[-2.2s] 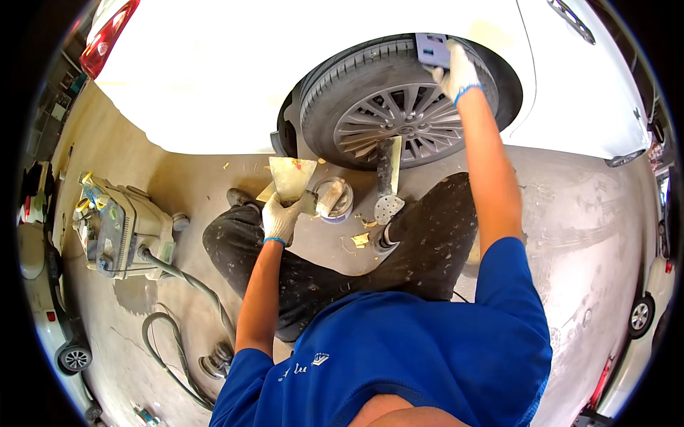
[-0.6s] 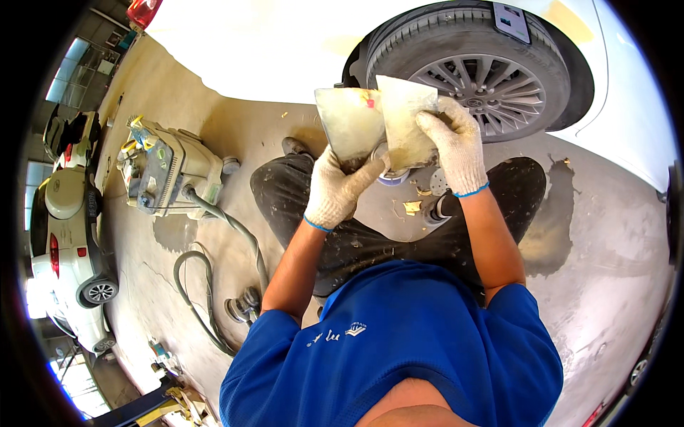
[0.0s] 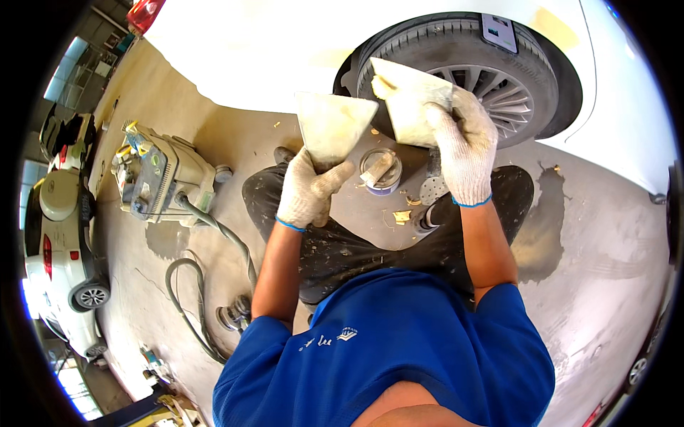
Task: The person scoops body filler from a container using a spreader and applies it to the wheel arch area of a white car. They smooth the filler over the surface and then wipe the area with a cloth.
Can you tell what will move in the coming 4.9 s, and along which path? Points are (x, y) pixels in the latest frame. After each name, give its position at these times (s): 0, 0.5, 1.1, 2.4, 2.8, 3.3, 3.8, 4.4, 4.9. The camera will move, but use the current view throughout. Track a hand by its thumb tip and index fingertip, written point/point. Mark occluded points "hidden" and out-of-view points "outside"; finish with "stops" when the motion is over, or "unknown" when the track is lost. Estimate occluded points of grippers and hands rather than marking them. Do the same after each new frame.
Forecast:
wide metal putty knife with handle: (331, 130) (342, 131) (353, 134) (349, 121) (352, 126) (351, 134) (351, 133) (346, 130) (350, 140)
flat rectangular filler spreader: (413, 102) (370, 112) (378, 109) (365, 136) (383, 105) (385, 107) (370, 133) (388, 100) (389, 134)
left hand: (352, 161)/(344, 151) (372, 167)/(365, 146) (374, 180)/(370, 151) (363, 167)/(360, 144) (369, 169)/(364, 143) (368, 181)/(364, 154) (368, 177)/(367, 151) (372, 173)/(365, 147) (366, 182)/(365, 165)
right hand: (427, 109)/(426, 93) (393, 131)/(383, 113) (401, 122)/(391, 107) (384, 147)/(367, 129) (392, 135)/(383, 118) (409, 116)/(397, 104) (389, 140)/(374, 124) (414, 109)/(402, 96) (401, 124)/(391, 116)

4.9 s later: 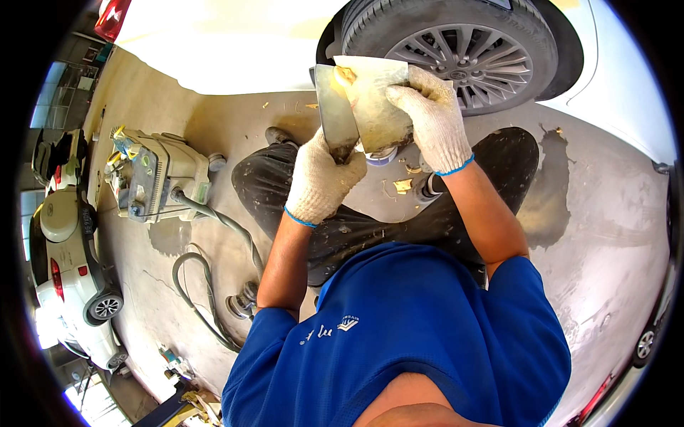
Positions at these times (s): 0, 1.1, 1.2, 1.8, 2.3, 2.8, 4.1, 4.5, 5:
wide metal putty knife with handle: (336, 112) (326, 105) (328, 107) (342, 99) (331, 96) (336, 92) (346, 99) (362, 95) (315, 109)
flat rectangular filler spreader: (377, 101) (350, 99) (349, 104) (374, 69) (348, 105) (349, 95) (367, 68) (390, 137) (423, 64)
left hand: (358, 155)/(355, 137) (358, 141)/(347, 122) (355, 145)/(344, 127) (372, 140)/(361, 124) (360, 135)/(350, 120) (363, 136)/(352, 119) (380, 137)/(369, 126) (334, 123)/(334, 75) (347, 146)/(337, 144)
right hand: (389, 89)/(378, 82) (386, 113)/(363, 93) (389, 114)/(368, 94) (410, 81)/(387, 66) (384, 108)/(362, 91) (386, 97)/(364, 82) (384, 76)/(367, 62) (394, 99)/(381, 88) (441, 62)/(430, 41)

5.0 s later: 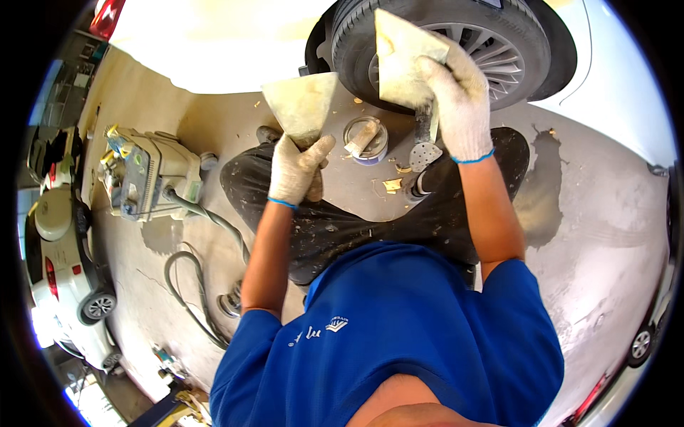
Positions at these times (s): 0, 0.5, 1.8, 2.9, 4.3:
wide metal putty knife with handle: (301, 108) (331, 116) (336, 121) (343, 113) (338, 102)
flat rectangular filler spreader: (406, 62) (378, 74) (407, 133) (382, 86) (361, 72)
left hand: (332, 145)/(323, 143) (348, 153)/(334, 147) (359, 164)/(347, 139) (364, 149)/(343, 131) (368, 140)/(363, 141)
right hand: (424, 60)/(413, 39) (397, 78)/(383, 61) (404, 93)/(391, 80) (395, 90)/(386, 71) (384, 83)/(366, 70)

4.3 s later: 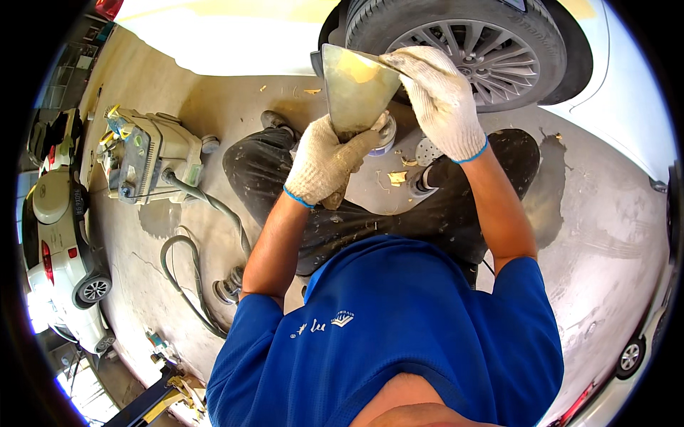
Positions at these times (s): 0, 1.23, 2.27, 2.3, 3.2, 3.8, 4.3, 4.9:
wide metal putty knife with handle: (355, 91) (337, 92) (351, 96) (350, 95) (332, 79) (347, 98) (345, 91) (347, 77)
flat rectangular filler spreader: (383, 62) (422, 64) (405, 69) (404, 70) (419, 82) (393, 94) (387, 72) (388, 64)
left hand: (384, 132)/(378, 133) (357, 133)/(348, 123) (366, 136)/(353, 124) (368, 137)/(355, 125) (364, 123)/(358, 110) (383, 148)/(370, 133) (365, 136)/(352, 121) (363, 121)/(358, 107)
right hand: (405, 75)/(389, 60) (440, 74)/(427, 52) (424, 77)/(409, 60) (423, 79)/(408, 61) (435, 70)/(426, 58) (406, 80)/(400, 71) (408, 88)/(391, 69) (409, 84)/(391, 57)

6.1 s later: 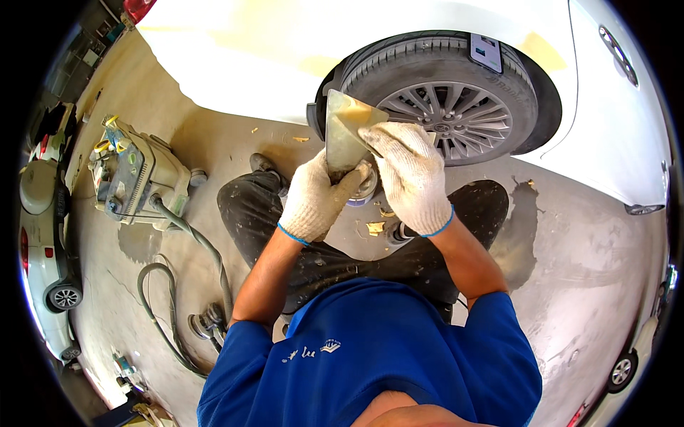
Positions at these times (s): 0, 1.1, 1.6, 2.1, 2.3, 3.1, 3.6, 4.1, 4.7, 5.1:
wide metal putty knife with handle: (346, 130) (349, 128) (349, 132) (348, 131) (346, 130) (349, 123) (330, 141) (336, 140) stops
flat rectangular filler spreader: (370, 142) (370, 138) (377, 109) (371, 111) (371, 109) (377, 169) (406, 109) (360, 135) (367, 144) (391, 109)
left hand: (363, 170)/(358, 157) (368, 172)/(363, 157) (368, 174)/(362, 165) (362, 174)/(356, 160) (365, 173)/(355, 160) (329, 157)/(331, 113) (343, 180)/(334, 177) (358, 184)/(353, 166) (361, 187)/(357, 166) (355, 185)/(354, 164)
right hand: (381, 152)/(367, 135) (386, 153)/(377, 133) (387, 121)/(379, 107) (386, 137)/(378, 115) (392, 133)/(385, 113) (385, 131)/(376, 120) (421, 119)/(411, 101) (379, 158)/(366, 138) (379, 153)/(368, 135) (407, 121)/(401, 108)

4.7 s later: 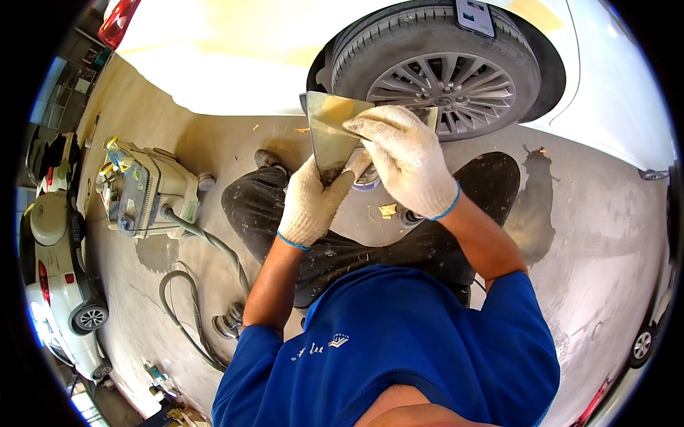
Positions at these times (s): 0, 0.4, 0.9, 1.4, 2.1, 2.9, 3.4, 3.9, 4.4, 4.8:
wide metal putty knife with handle: (332, 131) (330, 127) (330, 137) (314, 129) (327, 128) (344, 127) (336, 118) (341, 118) (329, 114) (334, 121)
flat rectangular filler spreader: (355, 129) (379, 88) (375, 136) (352, 117) (350, 115) (362, 97) (373, 102) (363, 101) (407, 114) (383, 121)
left hand: (358, 173)/(352, 152) (352, 173)/(348, 150) (358, 185)/(353, 161) (338, 171)/(330, 153) (344, 167)/(340, 154) (362, 169)/(359, 153) (359, 163)/(353, 148) (365, 166)/(360, 147) (355, 160)/(352, 146) (362, 173)/(353, 157)
right hand: (370, 137)/(354, 120) (398, 99)/(389, 87) (385, 121)/(375, 110) (388, 139)/(368, 125) (373, 144)/(355, 128) (389, 116)/(371, 100) (387, 127)/(373, 106) (383, 124)/(367, 105) (425, 92)/(415, 78) (396, 102)/(386, 89)

